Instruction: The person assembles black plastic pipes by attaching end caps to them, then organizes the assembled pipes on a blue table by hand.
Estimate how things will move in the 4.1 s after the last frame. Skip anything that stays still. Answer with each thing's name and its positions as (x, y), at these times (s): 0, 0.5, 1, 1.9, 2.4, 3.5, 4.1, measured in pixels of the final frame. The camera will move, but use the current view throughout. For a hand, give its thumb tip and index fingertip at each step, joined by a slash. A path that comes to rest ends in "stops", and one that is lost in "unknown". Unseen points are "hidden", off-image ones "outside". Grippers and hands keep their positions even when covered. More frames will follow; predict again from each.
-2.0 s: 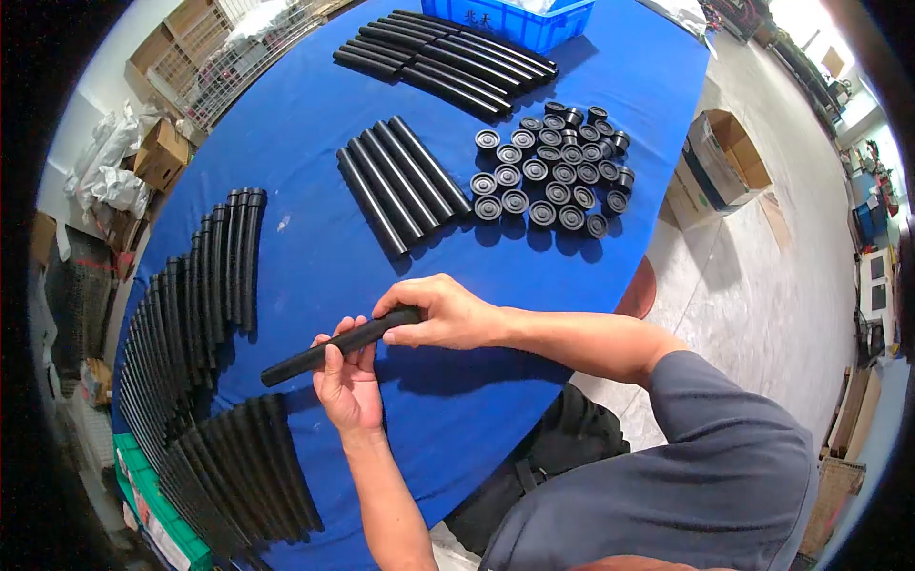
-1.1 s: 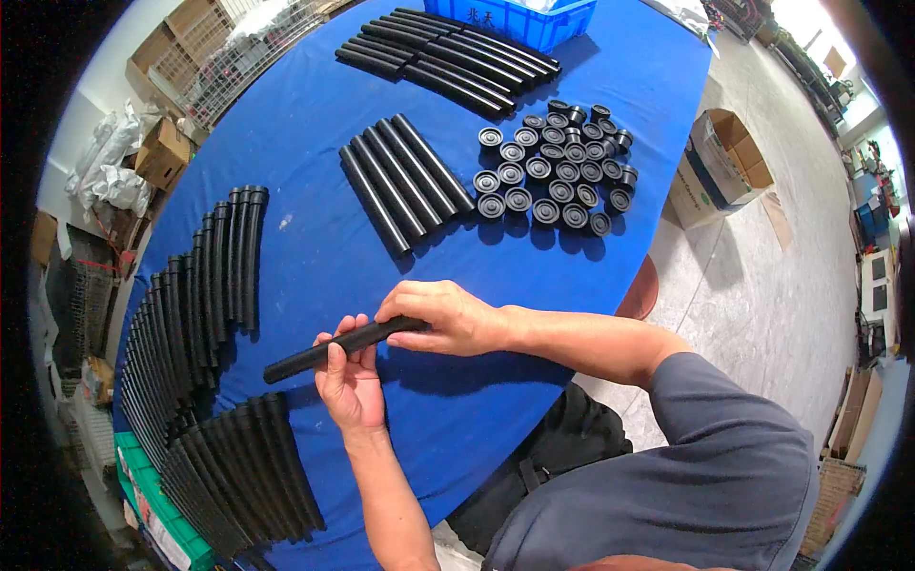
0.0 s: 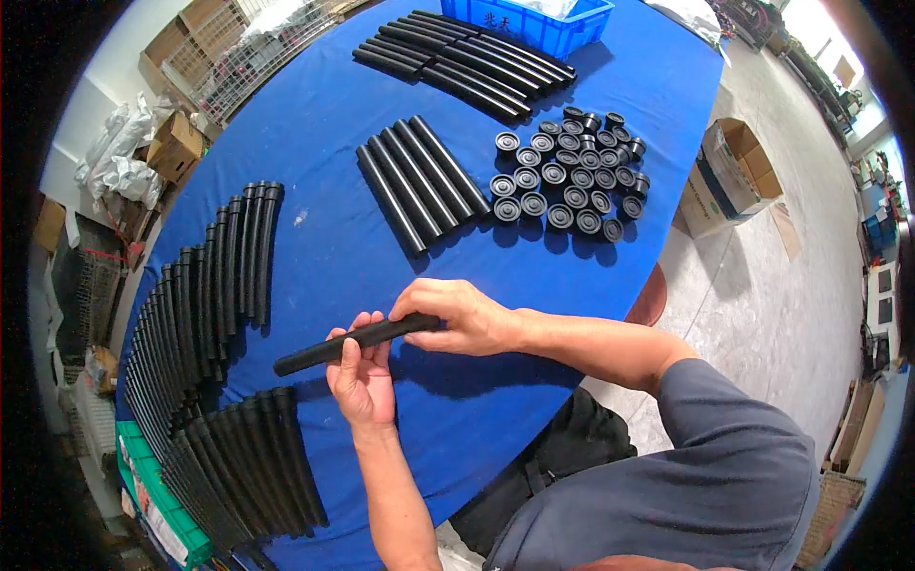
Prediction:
black pipe with end cap: (356, 340) (357, 338) (356, 341) (223, 253) (231, 251) hidden hidden
black plastic pipe: (390, 198) (390, 198) (390, 198) (390, 198) (390, 198) (390, 198) (349, 219)
left hand: (347, 342)/(343, 329) (346, 342)/(344, 328) (355, 339)/(359, 323) (246, 260)/(229, 253) (250, 259)/(233, 253) (365, 257)/(392, 203) (373, 238)/(365, 221)
right hand: (408, 336)/(393, 311) (410, 334)/(398, 313) (407, 335)/(393, 311) (401, 323)/(382, 289) (400, 333)/(380, 308) (417, 378)/(426, 376) (425, 371)/(424, 363)

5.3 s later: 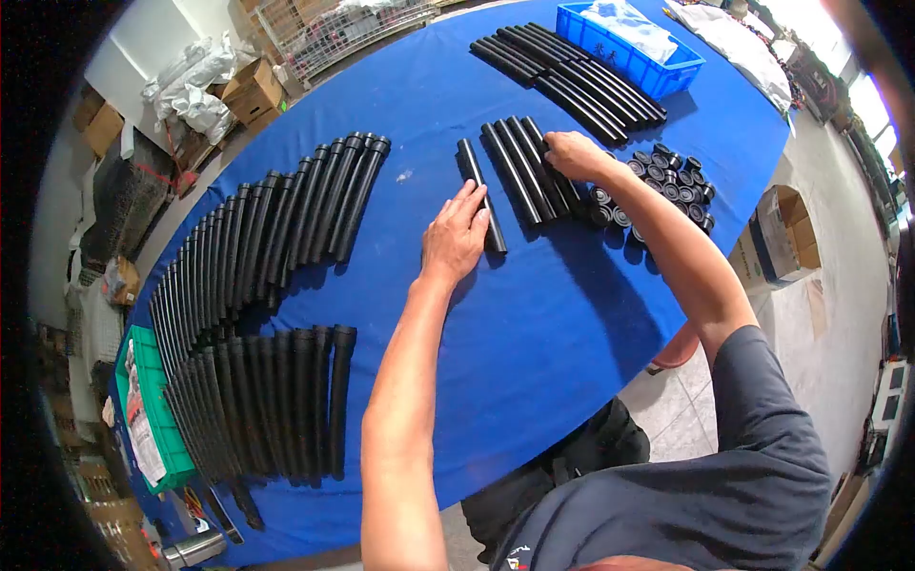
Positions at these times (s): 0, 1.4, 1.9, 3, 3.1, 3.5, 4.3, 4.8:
black plastic pipe: (482, 196) (465, 266) stops
black plastic pipe: (556, 164) (533, 244) stops
round black end cap: (600, 216) (600, 216) hidden (594, 219) (590, 219) (609, 268) (618, 277) (654, 294)
round black end cap: hidden (607, 162) (574, 209) (576, 218) (572, 218) (588, 266) (594, 275) (594, 275)
round black end cap: (602, 196) (602, 196) hidden hidden hidden (606, 243) (614, 252) (614, 252)
left hand: (486, 210)/(481, 186) (454, 263)/(443, 245) (455, 261)/(446, 246) (460, 263)/(448, 250) (460, 264)/(448, 250) (460, 264)/(449, 250) (469, 270)/(458, 249) (467, 270)/(456, 250)
right hand: (550, 152)/(551, 150) (599, 164)/(608, 153) (576, 222)/(567, 205) (604, 230)/(566, 217) (600, 232)/(561, 215) (617, 288)/(578, 269) (614, 302)/(634, 264) (642, 307)/(665, 270)

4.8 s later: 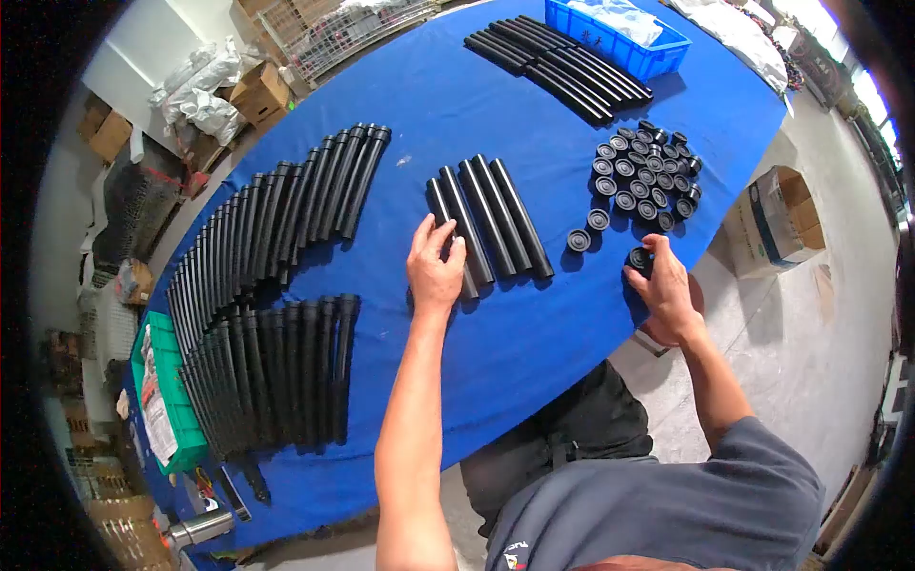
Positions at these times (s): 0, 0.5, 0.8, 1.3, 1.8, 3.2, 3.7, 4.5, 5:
black plastic pipe: (452, 237) (434, 249) (426, 302) (493, 368) (509, 374) (514, 367) (505, 421) (459, 407) (511, 391)
left hand: (459, 239)/(449, 222) (442, 246)/(425, 227) (438, 305)/(428, 277) (481, 361)/(465, 353) (456, 246)/(429, 225) (477, 307)/(456, 278) (483, 436)/(477, 415) (486, 429)/(469, 397) (490, 422)/(476, 419)
right hand: (629, 272)/(648, 235) (573, 358)/(582, 316) (551, 385)/(548, 348) (524, 394)/(509, 355) (533, 393)/(525, 366) (535, 384)/(521, 353) (533, 435)/(506, 395) (540, 431)/(522, 367) (541, 404)/(531, 376)

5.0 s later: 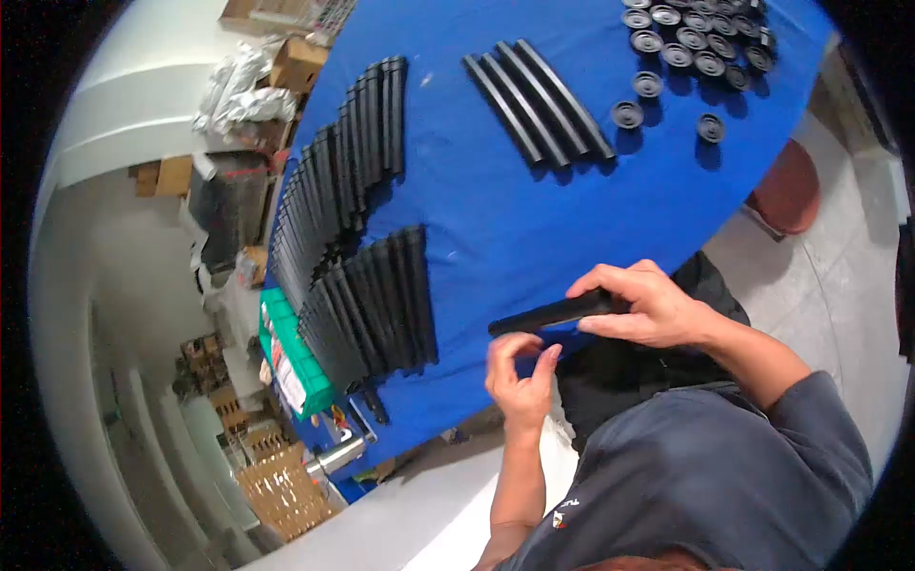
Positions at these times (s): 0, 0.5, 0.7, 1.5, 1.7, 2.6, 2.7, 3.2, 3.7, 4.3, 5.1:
black plastic pipe: (555, 313) (557, 332) (557, 341) (555, 268) (551, 257) (511, 264) (508, 264) (509, 264) (511, 261) stops
round black end cap: (709, 128) (709, 128) (709, 128) (709, 128) (709, 128) (611, 236) (602, 234) (603, 239) stops
left hand: (550, 341)/(535, 338) (550, 357)/(541, 330) (549, 368)/(542, 335) (518, 309)/(507, 296) (548, 266)/(570, 246) (551, 262)/(531, 239) (549, 259)/(529, 238) (554, 255)/(534, 239) (559, 248)/(544, 236) (499, 258)/(492, 237) (502, 263)/(498, 249)
right hand: (585, 329)/(577, 295) (582, 345)/(553, 304) (573, 358)/(551, 320) (579, 296)/(591, 265) (583, 291)/(592, 255) (606, 257)/(599, 222) (598, 255)/(591, 219) (600, 257)/(591, 223) (603, 258)/(593, 224) (598, 260)/(593, 224) (586, 269)/(577, 214)

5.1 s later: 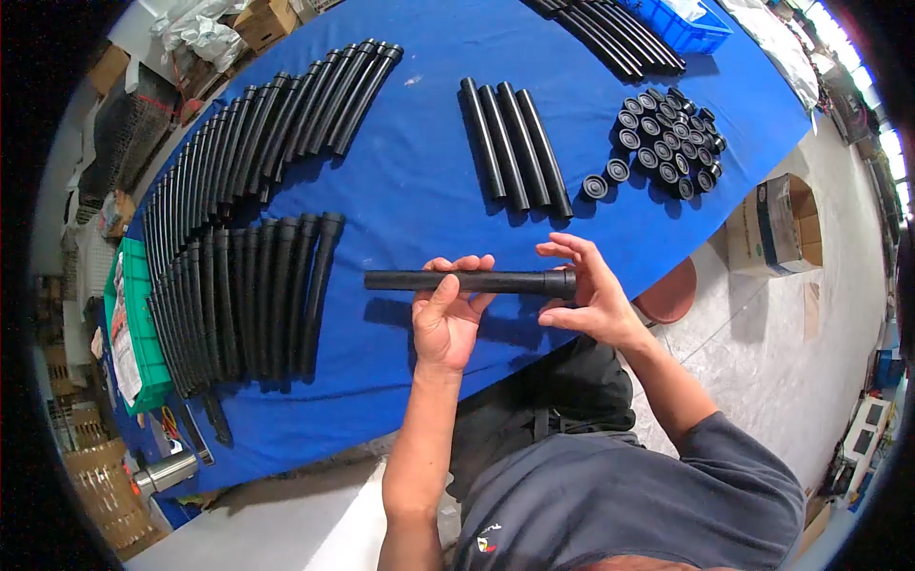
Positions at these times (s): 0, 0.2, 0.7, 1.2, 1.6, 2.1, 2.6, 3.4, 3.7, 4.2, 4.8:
round black end cap: (562, 284) (563, 279) (563, 283) (558, 280) (563, 279) (561, 294) (564, 299) (562, 301) (565, 301) (571, 301) (571, 296)
left hand: (449, 280)/(448, 264) (453, 280)/(448, 265) (456, 285)/(449, 268) (460, 285)/(449, 264) (463, 290)/(450, 267) (459, 289)/(452, 265) (468, 284)/(459, 264) stops
right hand: (542, 303)/(545, 252) (542, 300)/(537, 264) (540, 297)/(539, 272) (541, 306)/(541, 250) (537, 291)/(535, 269) (531, 310)/(531, 280) (534, 316)/(533, 285) (535, 315)/(536, 281) stops

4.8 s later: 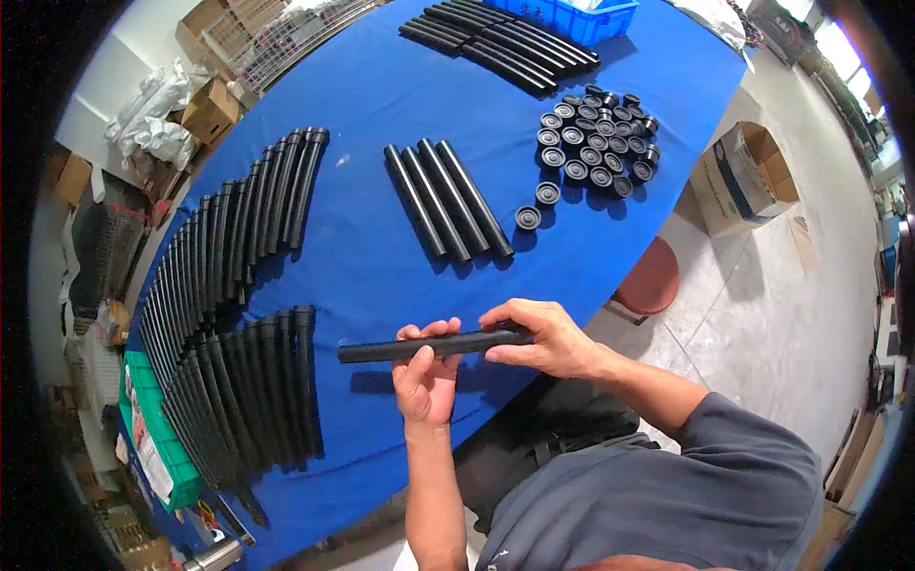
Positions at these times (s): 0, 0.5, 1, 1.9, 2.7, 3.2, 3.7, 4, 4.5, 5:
black plastic pipe: (432, 345) (433, 346) (437, 344) (436, 343) (370, 347) (452, 352) (374, 274) (224, 210) (233, 217) (235, 217)
round black end cap: (516, 337) (518, 345) (525, 335) (520, 345) (535, 346) (546, 346) (431, 197) (232, 153) (240, 170) (243, 170)
left hand: (425, 347)/(414, 331) (430, 348)/(420, 330) (433, 347)/(423, 329) (436, 346)/(420, 323) (383, 356)/(356, 329) (436, 371)/(407, 336) (363, 311)/(348, 287) (229, 221)/(217, 218) (236, 228)/(223, 224) (237, 233)/(220, 225)
right hand: (495, 355)/(488, 326) (493, 356)/(488, 328) (501, 354)/(495, 331) (500, 360)/(494, 337) (513, 338)/(509, 316) (492, 390)/(465, 336) (484, 329)/(474, 279) (498, 333)/(488, 297) (497, 328)/(488, 307) (498, 328)/(489, 309)

